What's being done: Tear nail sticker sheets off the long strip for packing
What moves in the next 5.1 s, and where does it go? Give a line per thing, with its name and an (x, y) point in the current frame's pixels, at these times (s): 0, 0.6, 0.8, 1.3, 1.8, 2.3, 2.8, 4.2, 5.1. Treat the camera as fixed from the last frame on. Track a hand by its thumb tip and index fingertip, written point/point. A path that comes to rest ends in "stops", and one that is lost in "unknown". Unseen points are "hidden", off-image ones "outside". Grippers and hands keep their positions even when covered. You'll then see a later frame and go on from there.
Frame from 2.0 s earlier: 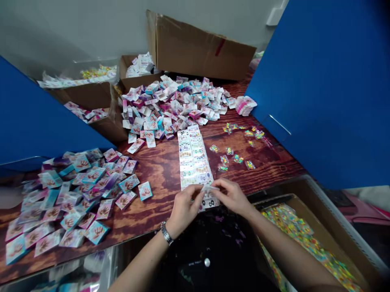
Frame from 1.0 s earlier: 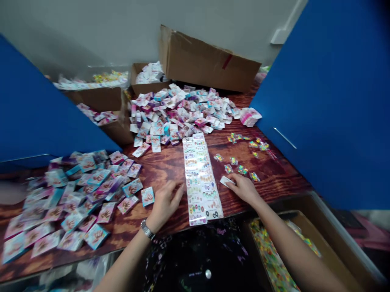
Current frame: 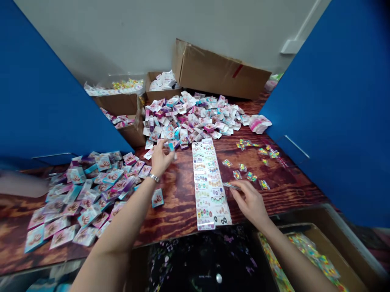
nail sticker sheet: (229, 186) (201, 189) (200, 194) (201, 197) hidden hidden hidden hidden hidden
small blue and white box: (169, 146) (187, 187) (188, 196) (198, 202) (196, 204) (198, 204) (197, 203) (195, 206) (157, 183)
left hand: (174, 153)/(170, 143) (193, 189)/(186, 178) (197, 205)/(196, 187) (198, 205)/(198, 189) (198, 206)/(198, 190) (201, 209)/(201, 197) (195, 207)/(196, 190) (191, 206)/(191, 186) (204, 194)/(204, 188)
right hand: (234, 189)/(229, 184) (206, 195)/(199, 189) (209, 199)/(201, 195) (203, 199)/(202, 195) (205, 206)/(199, 201) (204, 202)/(203, 192) (203, 202)/(198, 196) (201, 203)/(195, 191) (209, 227)/(199, 224)

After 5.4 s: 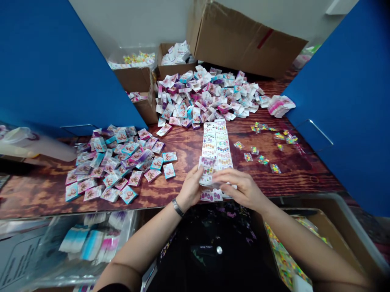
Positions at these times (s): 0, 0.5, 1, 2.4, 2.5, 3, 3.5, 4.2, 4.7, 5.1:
nail sticker sheet: (208, 166) (207, 180) (205, 176) (204, 171) (204, 171) (201, 174) (217, 170) (236, 145) (238, 146) (207, 156)
small pink and white box: (164, 130) (164, 130) (164, 130) (164, 130) (164, 130) (164, 130) (164, 130) (164, 130) (168, 126) (189, 148)
small clear packet of colorful pieces: (238, 145) (238, 145) (238, 145) (238, 145) (238, 145) (238, 145) (238, 145) (241, 146) (232, 151) (223, 157)
left hand: (207, 166)/(209, 166) (211, 173)/(212, 168) (209, 175)/(211, 165) (200, 170)/(206, 167) (207, 179)/(210, 171) (203, 183)/(207, 168) (213, 179)/(211, 168) (178, 140)/(178, 133) (174, 132)/(172, 124) (191, 144)/(192, 141)
right hand: (221, 185)/(213, 181) (219, 167)/(216, 163) (216, 169)/(214, 169) (215, 165)/(209, 161) (215, 162)/(209, 156) (208, 182)/(201, 180) (224, 168)/(221, 167) (238, 144)/(240, 145) (240, 146)/(240, 145) (212, 160)/(206, 157)

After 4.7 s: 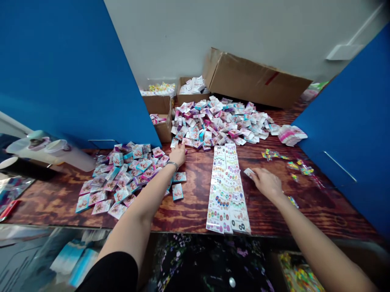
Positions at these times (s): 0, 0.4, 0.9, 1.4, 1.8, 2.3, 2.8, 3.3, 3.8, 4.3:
nail sticker sheet: (249, 173) (219, 182) (214, 192) (217, 193) hidden hidden hidden hidden hidden hidden
small pink and white box: (181, 147) (202, 172) (204, 188) (209, 194) (213, 198) (215, 198) (217, 199) (216, 200) (218, 198) (214, 202)
small clear packet of colorful pieces: (244, 178) (234, 184) (217, 195) (219, 197) hidden hidden hidden hidden hidden hidden
left hand: (186, 152)/(185, 145) (203, 168)/(204, 165) (212, 193)/(208, 182) (214, 203)/(212, 184) (209, 203)/(212, 190) (209, 202)/(215, 191) (217, 206)/(221, 190) (217, 206)/(217, 194) (213, 203)/(217, 193) (210, 203)/(213, 185)
right hand: (252, 173)/(251, 171) (223, 187)/(217, 183) (219, 196)/(216, 194) (220, 194)/(221, 187) (218, 196)/(220, 190) (220, 199)/(217, 192) (220, 197)/(218, 189) (222, 200)/(218, 195) (223, 196)/(218, 193) (220, 200)/(213, 194)

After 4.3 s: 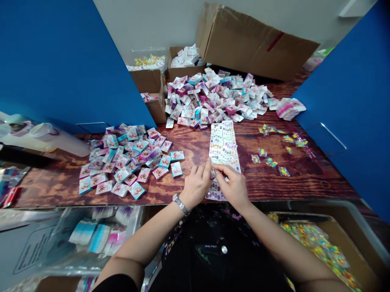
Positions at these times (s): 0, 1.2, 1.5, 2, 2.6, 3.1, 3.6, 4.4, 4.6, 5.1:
small pink and white box: (212, 174) (210, 175) (197, 166) (177, 149) stops
nail sticker sheet: (216, 154) (216, 154) (216, 154) (216, 154) (219, 160) (214, 174) (216, 172) (232, 167) (236, 174) (257, 155)
left hand: (208, 176)/(210, 159) (206, 174)/(206, 157) (197, 167)/(193, 148) (200, 171)/(200, 155) (213, 176)/(213, 170) (212, 173)/(214, 171) (216, 179)/(216, 185) (216, 177)/(217, 182) (216, 179)/(217, 181) (218, 181)/(219, 180)
right hand: (217, 171)/(210, 166) (214, 180)/(208, 164) (210, 174)/(203, 159) (224, 166)/(225, 152) (222, 176)/(216, 170) (230, 180)/(218, 170) (231, 163)/(223, 154) (217, 177)/(214, 170) (225, 176)/(222, 176) (253, 157)/(255, 158)

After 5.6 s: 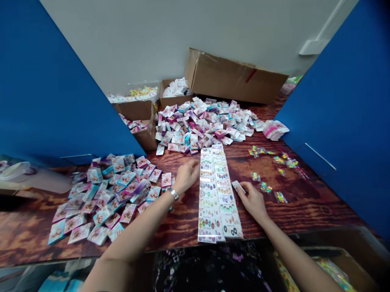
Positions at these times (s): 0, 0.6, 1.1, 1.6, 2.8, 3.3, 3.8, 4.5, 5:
nail sticker sheet: (238, 187) (237, 187) (236, 186) (238, 188) (244, 189) (208, 214) (209, 213) hidden hidden
small purple and white box: hidden (207, 134) (178, 178) (196, 198) (190, 205) (197, 220) (201, 219) (205, 217) (204, 220)
left hand: (199, 166)/(202, 163) (208, 140)/(209, 139) (178, 168)/(181, 167) (192, 205)/(192, 192) (189, 213)/(186, 197) (202, 229)/(201, 212) (202, 226)/(201, 208) (203, 226)/(205, 209) (202, 225)/(204, 206)
right hand: (238, 188)/(238, 187) (239, 186)/(237, 186) (238, 188)/(237, 186) (237, 189)/(238, 187) (245, 197)/(243, 187) (217, 222)/(204, 223) (215, 220)/(207, 215) (211, 216)/(211, 203) (215, 228)/(207, 212)

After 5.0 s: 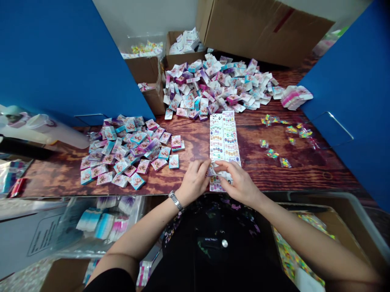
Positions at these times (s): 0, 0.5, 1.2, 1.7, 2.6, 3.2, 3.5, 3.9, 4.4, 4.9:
nail sticker sheet: (216, 149) (216, 149) (216, 149) (216, 149) (216, 149) (216, 149) (216, 149) (219, 150) (218, 159) (223, 167)
left hand: (209, 175)/(212, 160) (212, 179)/(216, 167) (209, 177)/(212, 160) (209, 177)/(212, 159) (211, 178)/(212, 158) (172, 149)/(165, 128) (205, 168)/(206, 157) (228, 180)/(229, 173) (222, 164)/(221, 159) (222, 176)/(221, 173)
right hand: (221, 177)/(215, 163) (217, 173)/(219, 158) (217, 172)/(216, 167) (218, 171)/(212, 168) (217, 178)/(215, 166) (233, 148)/(232, 132) (230, 154)/(228, 143) (230, 150)/(227, 140) (226, 189)/(217, 186) (233, 156)/(227, 152)

